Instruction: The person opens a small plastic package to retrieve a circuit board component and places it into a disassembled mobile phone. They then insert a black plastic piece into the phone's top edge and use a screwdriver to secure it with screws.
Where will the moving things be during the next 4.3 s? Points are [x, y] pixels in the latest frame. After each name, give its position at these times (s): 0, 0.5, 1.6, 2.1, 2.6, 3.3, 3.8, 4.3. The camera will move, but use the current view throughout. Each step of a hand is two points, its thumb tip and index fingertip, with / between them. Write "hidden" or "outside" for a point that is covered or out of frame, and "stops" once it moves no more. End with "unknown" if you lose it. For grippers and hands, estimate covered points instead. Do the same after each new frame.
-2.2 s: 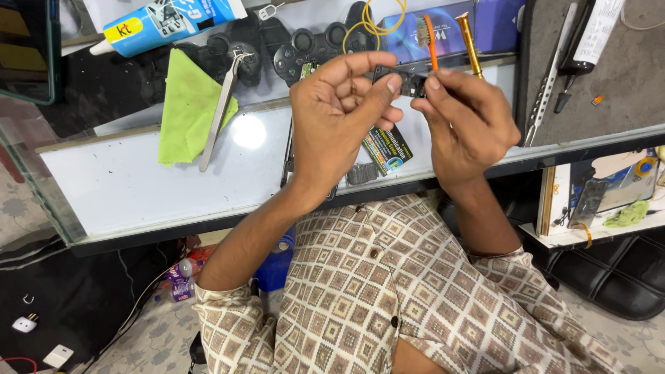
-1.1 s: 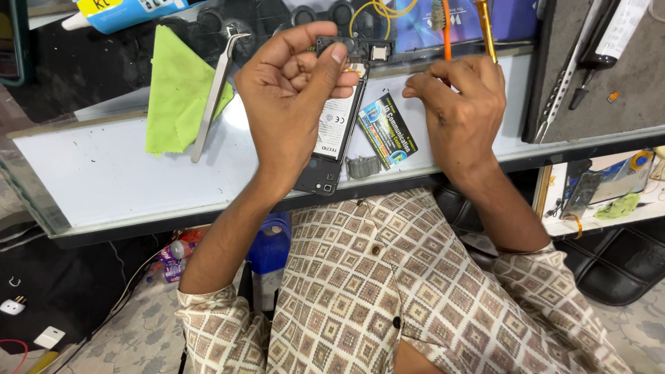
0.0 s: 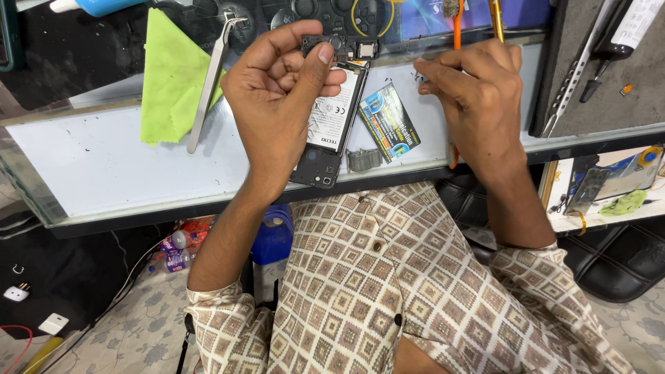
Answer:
opened black phone with white battery: [328, 121] [328, 121] [334, 111] [330, 114] [332, 125] [335, 128] [337, 129] [342, 131]
black plastic phone speaker cover: [341, 48] [340, 54] [480, 52] [409, 70] [361, 52] [352, 68] [352, 70] [352, 75]
left hand: [323, 52]/[316, 25] [323, 59]/[315, 33] [367, 125]/[296, 71] [363, 126]/[296, 62] [371, 135]/[302, 60] [373, 136]/[308, 65] [376, 139]/[308, 66] [379, 142]/[313, 71]
right hand: [424, 83]/[420, 68] [441, 81]/[429, 73] [503, 46]/[521, 28] [423, 83]/[434, 62] [390, 70]/[392, 49] [392, 77]/[393, 59] [395, 80]/[394, 61] [388, 79]/[390, 60]

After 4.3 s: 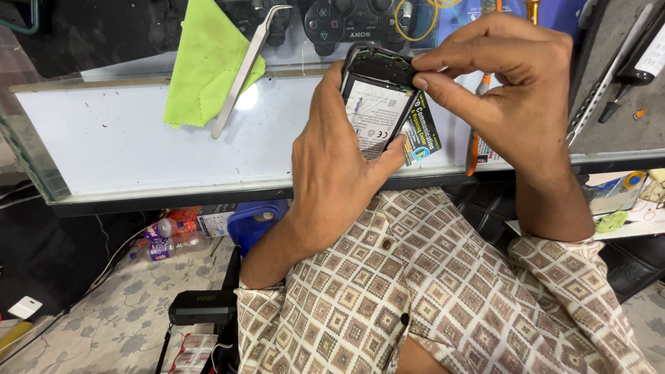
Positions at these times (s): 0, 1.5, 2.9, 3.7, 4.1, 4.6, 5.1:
opened black phone with white battery: [369, 125] [386, 166] [389, 167] [394, 171] [396, 170] [387, 171] [382, 165]
black plastic phone speaker cover: [384, 69] [385, 124] [390, 121] [398, 123] [398, 126] [394, 125] [383, 115]
left hand: [403, 138]/[346, 61] [376, 138]/[357, 117] [382, 136]/[365, 113] [390, 140]/[371, 117] [389, 141]/[371, 119] [385, 137]/[390, 111] [403, 122]/[389, 105]
right hand: [421, 76]/[427, 56] [412, 143]/[426, 123] [396, 140]/[407, 135] [410, 135]/[440, 106] [426, 131]/[436, 99] [424, 130]/[430, 106] [416, 119]/[418, 99]

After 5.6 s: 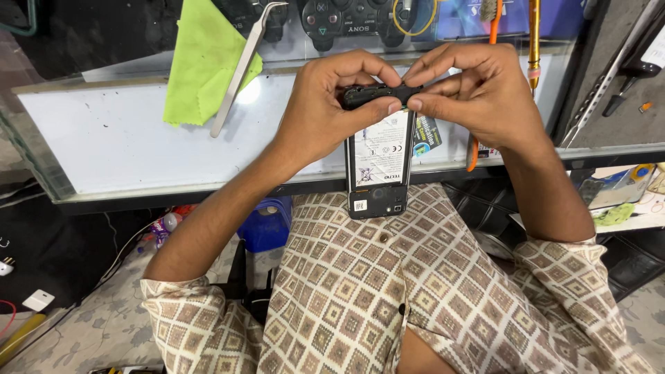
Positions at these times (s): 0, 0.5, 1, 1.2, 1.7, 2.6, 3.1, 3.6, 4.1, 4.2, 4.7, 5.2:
black plastic phone speaker cover: [380, 96] [386, 92] [386, 95] [388, 96] [386, 102] [396, 101] [391, 95] [379, 89] [381, 84] stops
left hand: [396, 105]/[395, 83] [391, 97]/[400, 77] [399, 104]/[405, 82] [402, 105]/[405, 87] [401, 108]/[401, 88] [389, 98]/[399, 80] [385, 91]/[393, 79] [396, 103]/[387, 79] [396, 98]/[387, 77] [399, 97]/[387, 72] [401, 99]/[396, 74] [399, 97]/[395, 75]
right hand: [416, 100]/[414, 78] [423, 98]/[419, 81] [423, 102]/[429, 86] [427, 106]/[432, 90] [432, 110]/[424, 86] [433, 105]/[436, 99] [430, 102]/[435, 94] [428, 93]/[432, 86] [425, 98]/[430, 75] [421, 96]/[427, 71] [415, 97]/[428, 65] [417, 92]/[417, 58]

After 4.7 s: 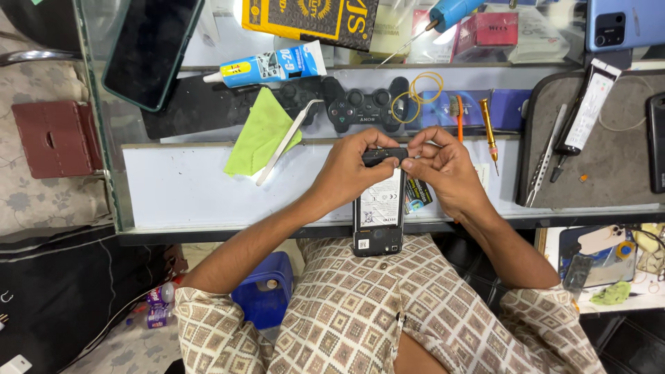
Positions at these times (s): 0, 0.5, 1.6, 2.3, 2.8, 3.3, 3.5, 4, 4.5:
opened black phone with white battery: [380, 204] [379, 202] [378, 180] [389, 188] [390, 186] [388, 181] [393, 177] [396, 190] [420, 200]
black plastic phone speaker cover: [384, 155] [384, 155] [377, 135] [381, 144] [381, 142] [372, 139] [377, 141] [378, 149] [384, 181]
left hand: [396, 162]/[393, 149] [395, 162]/[392, 150] [389, 143]/[389, 125] [391, 152]/[394, 130] [391, 150]/[396, 127] [387, 144]/[393, 120] [388, 147]/[392, 127] [387, 156]/[391, 144] [357, 173]/[374, 145]
right hand: [406, 165]/[413, 146] [407, 162]/[407, 143] [409, 147]/[396, 136] [408, 147]/[395, 147] [408, 152]/[397, 144] [413, 167]/[398, 136] [402, 153]/[397, 139] [398, 160]/[396, 152] [406, 168]/[400, 165]

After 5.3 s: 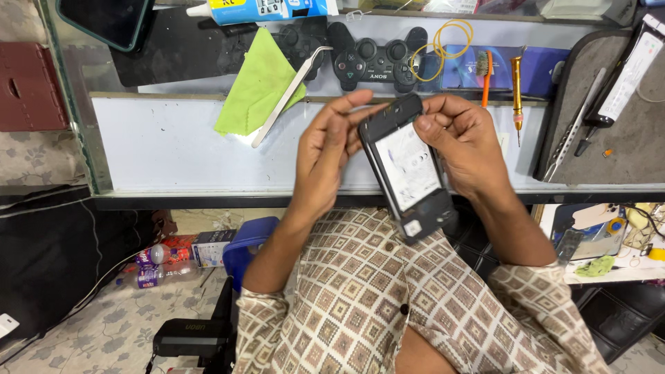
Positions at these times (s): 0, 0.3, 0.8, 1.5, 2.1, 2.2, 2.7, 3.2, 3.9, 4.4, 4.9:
opened black phone with white battery: [406, 166] [371, 169] [341, 202] [337, 197] [346, 170] [345, 164] [353, 144] [354, 143] [358, 148] [359, 152] [361, 155]
black plastic phone speaker cover: [390, 116] [389, 119] [372, 157] [368, 150] [374, 119] [375, 112] [388, 95] [387, 94] [390, 103] [387, 105] [392, 110]
left hand: [346, 119]/[373, 97] [375, 139]/[380, 129] [373, 159]/[365, 166] [375, 153]/[358, 157] [381, 124]/[365, 125] [383, 115]/[364, 116] [397, 98]/[381, 99] [386, 96]/[379, 97] [386, 107]/[378, 104] [389, 112]/[379, 106] [393, 118]/[382, 111]
right hand: [420, 123]/[413, 116] [407, 139]/[414, 135] [391, 162]/[380, 167] [386, 160]/[370, 157] [427, 143]/[426, 122] [464, 134]/[471, 116] [456, 119]/[463, 108] [433, 118]/[438, 112] [408, 110]/[414, 101] [406, 114]/[413, 103] [409, 120]/[412, 108]

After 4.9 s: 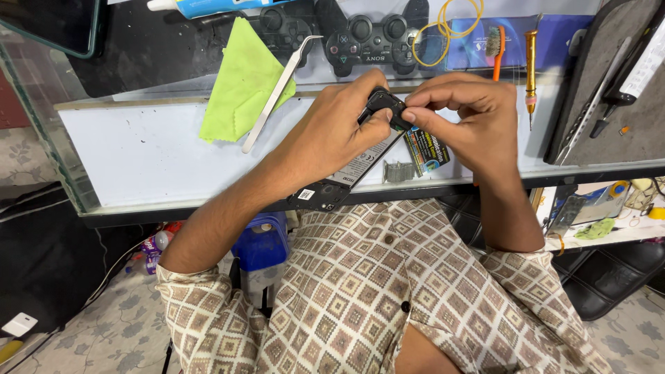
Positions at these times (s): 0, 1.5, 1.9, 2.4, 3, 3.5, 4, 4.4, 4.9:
right hand: [408, 114]/[411, 99] [405, 111]/[412, 103] [406, 109]/[411, 101] [411, 116]/[408, 107] [408, 117]/[414, 109] [421, 111]/[428, 112] [408, 115]/[414, 107] [405, 117]/[410, 105] [410, 126]/[413, 115]

